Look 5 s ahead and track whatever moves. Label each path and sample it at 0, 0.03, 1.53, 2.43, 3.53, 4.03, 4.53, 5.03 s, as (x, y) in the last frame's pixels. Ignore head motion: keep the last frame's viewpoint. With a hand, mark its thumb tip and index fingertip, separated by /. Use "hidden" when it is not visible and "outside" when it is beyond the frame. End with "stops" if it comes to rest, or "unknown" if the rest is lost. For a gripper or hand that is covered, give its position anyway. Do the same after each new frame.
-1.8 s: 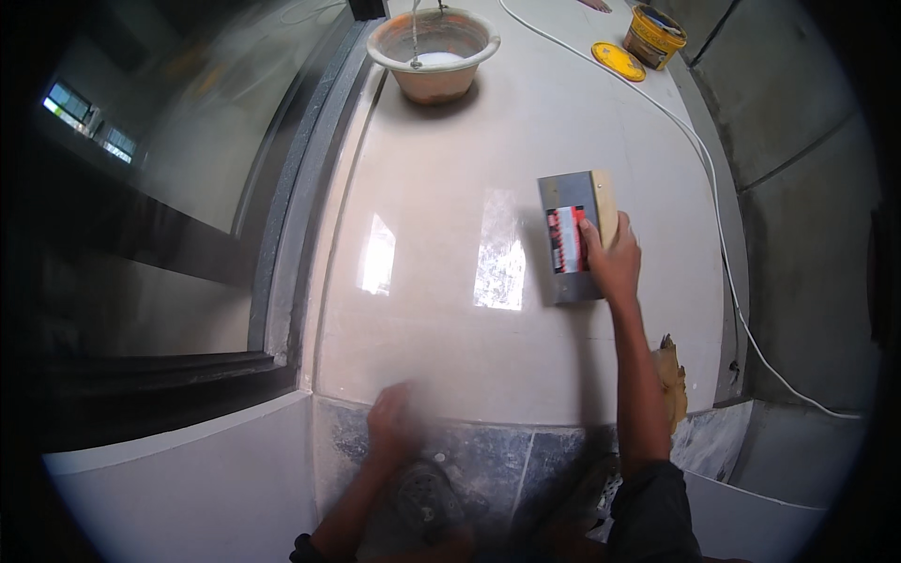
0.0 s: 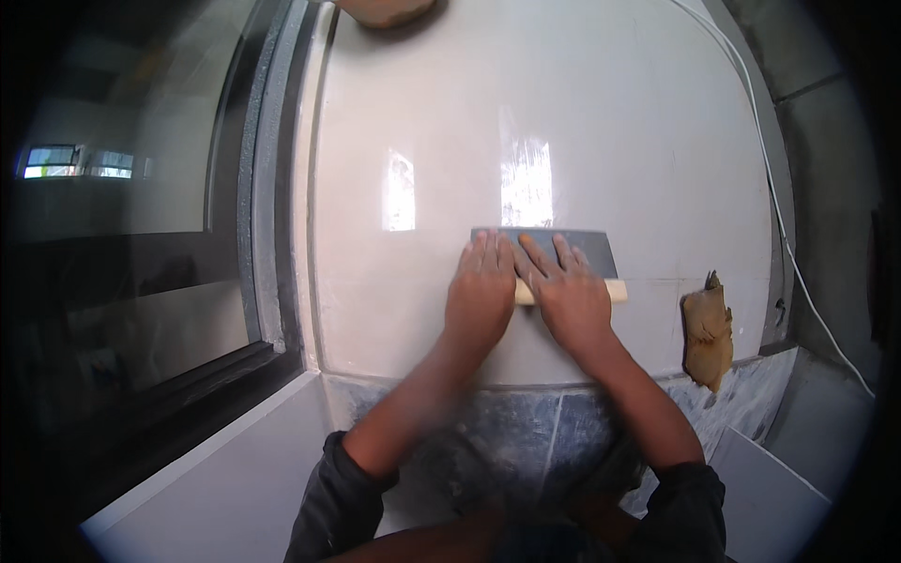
wide metal scraper with wooden handle: (546, 262) (542, 255) (532, 215) (533, 213) (565, 251) (551, 274) (584, 124) (546, 256)
left hand: (493, 275)/(501, 237) (492, 266)/(497, 228) (474, 219)/(488, 185) (475, 214)/(490, 180) (522, 254)/(526, 224) (508, 275)/(518, 240) (538, 123)/(551, 102) (498, 259)/(513, 221)
right hand: (540, 283)/(520, 245) (538, 276)/(517, 237) (522, 222)/(506, 192) (527, 215)/(507, 184) (561, 265)/(544, 232) (548, 285)/(531, 251) (584, 134)/(564, 105) (540, 266)/(524, 230)

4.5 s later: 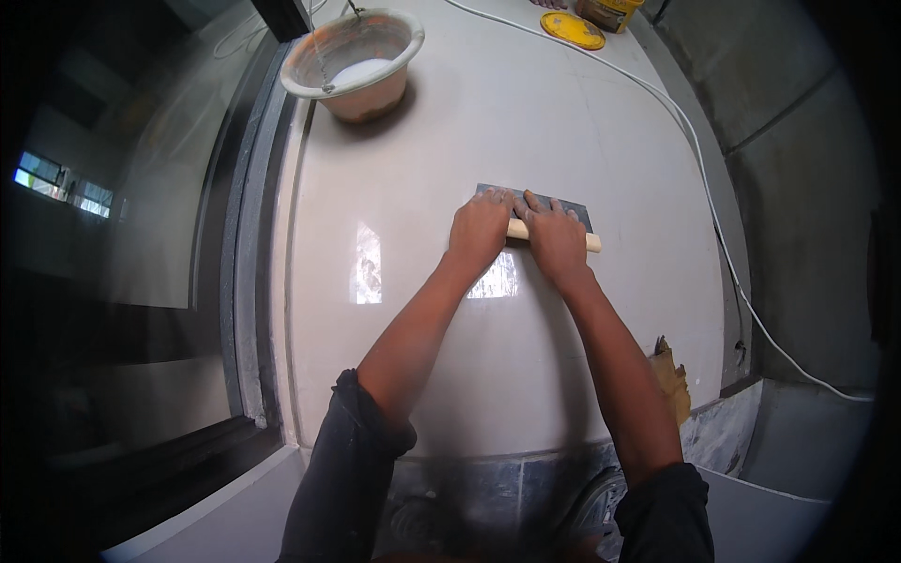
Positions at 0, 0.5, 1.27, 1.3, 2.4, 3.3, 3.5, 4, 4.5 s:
wide metal scraper with wooden handle: (535, 218) (502, 344) (487, 235) (485, 251) (520, 396) (527, 309) (522, 308) (447, 406) (410, 416)
left hand: (493, 221)/(505, 199) (458, 349)/(470, 315) (446, 243)/(454, 217) (441, 265)/(450, 236) (481, 405)/(494, 372) (381, 431)/(350, 400) (380, 430)/(357, 400) (364, 434)/(344, 407) (347, 452)/(307, 429)
right hand: (535, 228)/(517, 201) (497, 353)/(481, 322) (489, 244)/(466, 220) (485, 266)/(462, 239) (522, 410)/(504, 378) (517, 330)/(527, 277) (506, 335)/(511, 279) (435, 415)/(445, 365) (398, 417)/(415, 375)

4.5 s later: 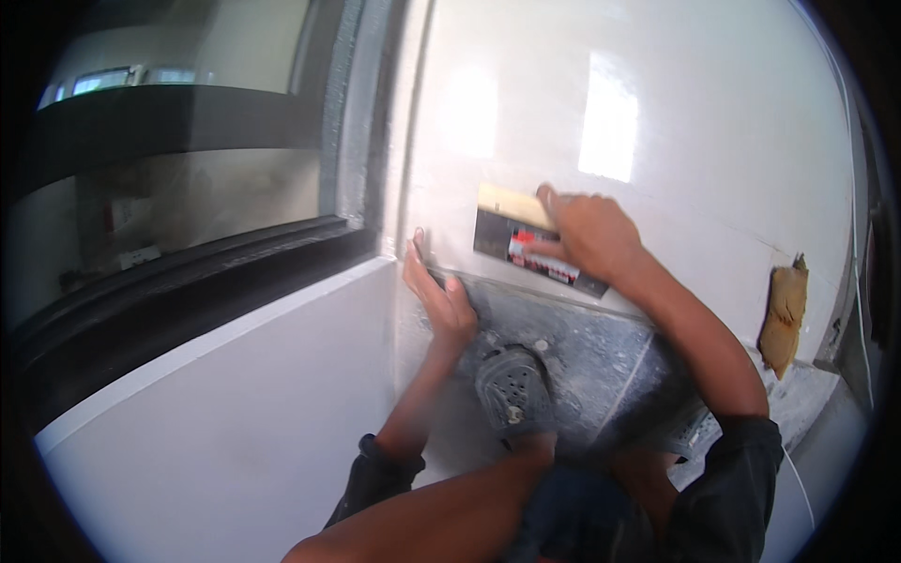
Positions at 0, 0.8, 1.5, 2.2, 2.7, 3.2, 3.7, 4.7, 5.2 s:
wide metal scraper with wooden handle: (542, 243) (484, 244) (510, 174) (491, 206) (493, 208) (498, 209) (491, 204) (463, 187) (465, 190)
left hand: (456, 275)/(411, 242) (441, 292)/(394, 258) (469, 296)/(426, 263) (487, 288)/(463, 249) (478, 284)/(458, 246) (487, 286)/(462, 248) (480, 284)/(459, 246) (467, 271)/(444, 233) (468, 270)/(445, 239)
right hand: (529, 241)/(558, 196) (477, 247)/(489, 205) (503, 200)/(521, 147) (482, 218)/(511, 183) (483, 221)/(518, 189) (485, 222)/(523, 189) (482, 221)/(521, 187) (458, 208)/(490, 168) (458, 209)/(487, 168)

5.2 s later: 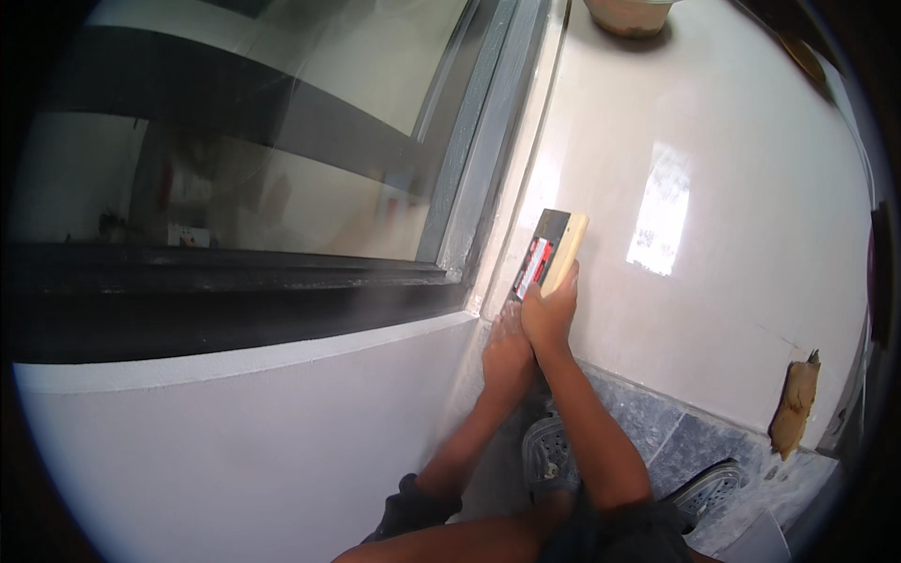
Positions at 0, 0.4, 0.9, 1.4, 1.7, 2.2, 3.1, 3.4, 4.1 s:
wide metal scraper with wooden handle: (546, 267) (531, 257) (540, 244) (661, 348) (699, 354) (743, 365) (732, 249) (853, 338) (756, 447)
ragged yellow-brown sponge: (794, 405) (794, 405) (794, 405) (794, 405) (794, 405) (794, 405) (743, 345) (679, 386) (679, 386)
left hand: (533, 338)/(518, 307) (518, 335)/(506, 324) (541, 335)/(529, 304) (580, 324)/(570, 286) (567, 316)/(559, 281) (604, 319)/(610, 297) (673, 276)/(669, 248) (838, 340)/(847, 309) (729, 454)/(749, 439)
right hand: (538, 282)/(568, 251) (523, 278)/(547, 252) (549, 274)/(573, 237) (677, 351)/(667, 303) (702, 362)/(694, 318) (751, 370)/(751, 350) (731, 372)/(754, 343) (747, 414)/(766, 392) (762, 471)/(773, 444)

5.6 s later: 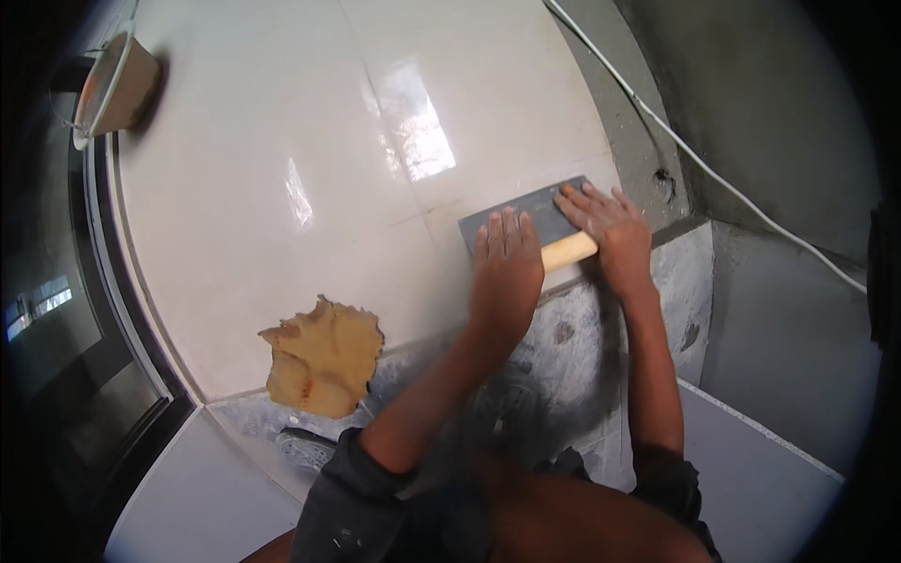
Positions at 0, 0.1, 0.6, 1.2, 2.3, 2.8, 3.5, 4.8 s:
wide metal scraper with wooden handle: (531, 231) (517, 216) (506, 206) (523, 275) (540, 273) (563, 274) (351, 235) (243, 326)
ragged yellow-brown sponge: (324, 358) (324, 358) (324, 358) (324, 358) (324, 358) (324, 358) (324, 358) (427, 246)
left hand: (522, 255)/(521, 217) (505, 238)/(510, 198) (479, 224)/(498, 183) (502, 294)/(515, 251) (454, 293)/(467, 249) (399, 275)/(406, 245) (372, 289)/(341, 222) (243, 319)/(255, 311)
right hand: (589, 222)/(561, 195) (581, 214)/(553, 182) (567, 206)/(543, 173) (576, 269)/(555, 236) (533, 287)/(498, 247) (556, 283)/(528, 254) (406, 264)/(379, 220) (432, 289)/(446, 228)

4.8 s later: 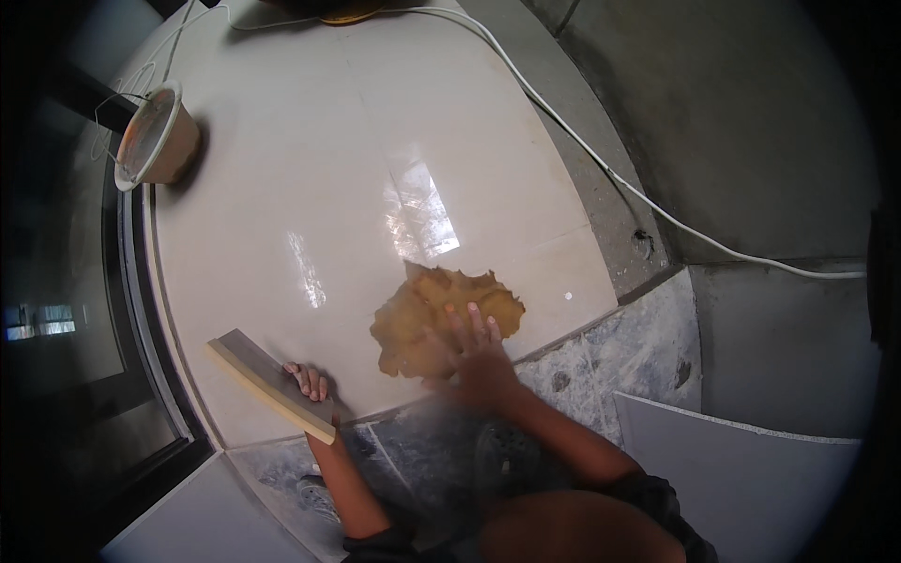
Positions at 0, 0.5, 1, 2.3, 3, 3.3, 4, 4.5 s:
wide metal scraper with wooden handle: (275, 383) (283, 382) (278, 396) (357, 366) (514, 325) (541, 308) (554, 303) (561, 297)
ragged yellow-brown sponge: (443, 318) (460, 309) (539, 289) (362, 361) stops
left hand: (274, 376)/(287, 370) (275, 373)/(294, 371) (257, 377)/(283, 368) (321, 342)/(349, 345) (483, 343)/(457, 292) (522, 323)/(521, 289) (534, 312)/(537, 284) (545, 311)/(547, 282)
right hand: (448, 355)/(459, 303) (450, 353)/(470, 307) (492, 341)/(533, 300) (391, 397)/(384, 361) (548, 335)/(517, 310) (571, 314)/(548, 291) (584, 306)/(562, 284) (589, 302)/(569, 280)

